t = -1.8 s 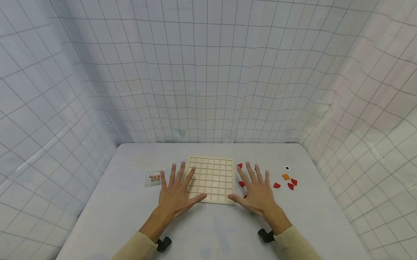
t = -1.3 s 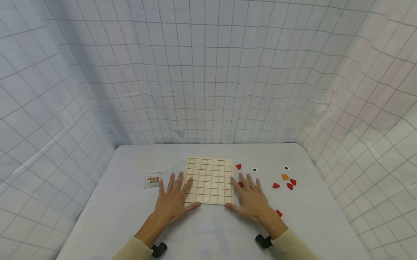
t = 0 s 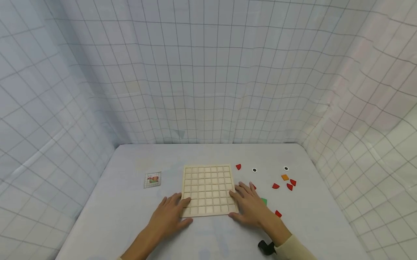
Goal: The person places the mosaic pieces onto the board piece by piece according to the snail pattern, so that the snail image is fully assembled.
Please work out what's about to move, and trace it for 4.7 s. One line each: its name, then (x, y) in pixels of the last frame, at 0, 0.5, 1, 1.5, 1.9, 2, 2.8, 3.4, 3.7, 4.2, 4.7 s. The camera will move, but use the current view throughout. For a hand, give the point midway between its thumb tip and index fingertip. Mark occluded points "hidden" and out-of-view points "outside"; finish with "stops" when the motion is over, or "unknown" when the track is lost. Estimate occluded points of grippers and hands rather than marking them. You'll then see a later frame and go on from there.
white eye tile with black dot: (255, 170) (255, 170) (255, 170) (255, 170) (254, 170) (254, 171) (247, 170) (226, 172) (213, 174) (200, 177) (197, 177)
right hand: (222, 202) (224, 204) (230, 191) (246, 171) (246, 171) (246, 172) (239, 170) (218, 173) (206, 175) (193, 178) (190, 178)

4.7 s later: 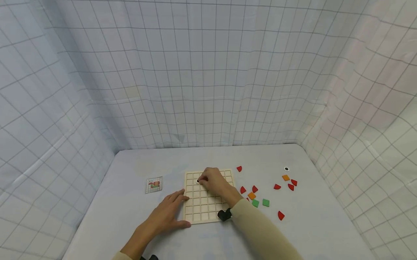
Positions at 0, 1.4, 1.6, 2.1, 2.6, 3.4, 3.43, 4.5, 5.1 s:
right hand: (191, 181) (200, 178) (208, 174) (235, 166) (265, 164) (278, 170) stops

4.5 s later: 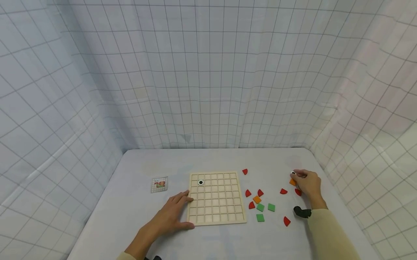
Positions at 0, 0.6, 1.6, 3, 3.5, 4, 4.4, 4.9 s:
white eye tile with black dot: (293, 173) (292, 171) (267, 166) (219, 181) (210, 182) stops
right hand: (286, 174) (284, 171) (259, 165) (212, 182) (203, 183) stops

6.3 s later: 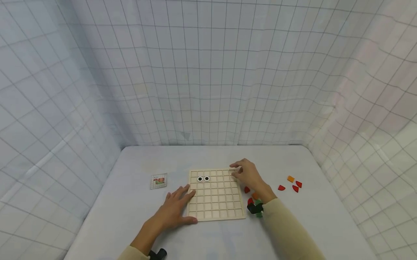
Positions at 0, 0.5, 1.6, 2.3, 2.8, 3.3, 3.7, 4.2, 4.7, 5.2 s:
red quarter-circle tile: (244, 169) (244, 169) (245, 171) (243, 171) (234, 171) (221, 173) (210, 178) (207, 182) stops
right hand: (225, 171) (235, 169) (237, 172) (233, 168) (225, 169) (213, 172) (204, 176) (200, 181) stops

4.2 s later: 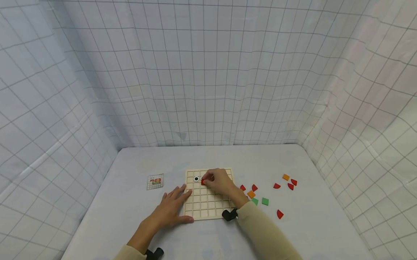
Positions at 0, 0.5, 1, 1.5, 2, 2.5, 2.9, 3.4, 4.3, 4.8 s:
right hand: (197, 181) (196, 182) (196, 184) (196, 184) (197, 184) (201, 184) (209, 183) (223, 183) (235, 188) (235, 188)

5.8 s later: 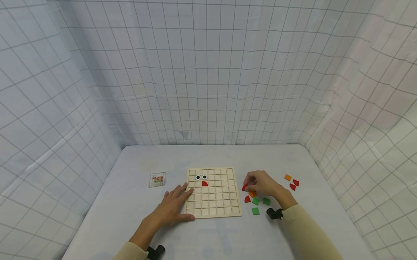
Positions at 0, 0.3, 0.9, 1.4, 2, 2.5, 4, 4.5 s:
red quarter-circle tile: (244, 187) (244, 186) (236, 183) (223, 182) (207, 180) (199, 183) stops
right hand: (238, 188) (238, 186) (229, 184) (217, 182) (200, 180) (193, 180) stops

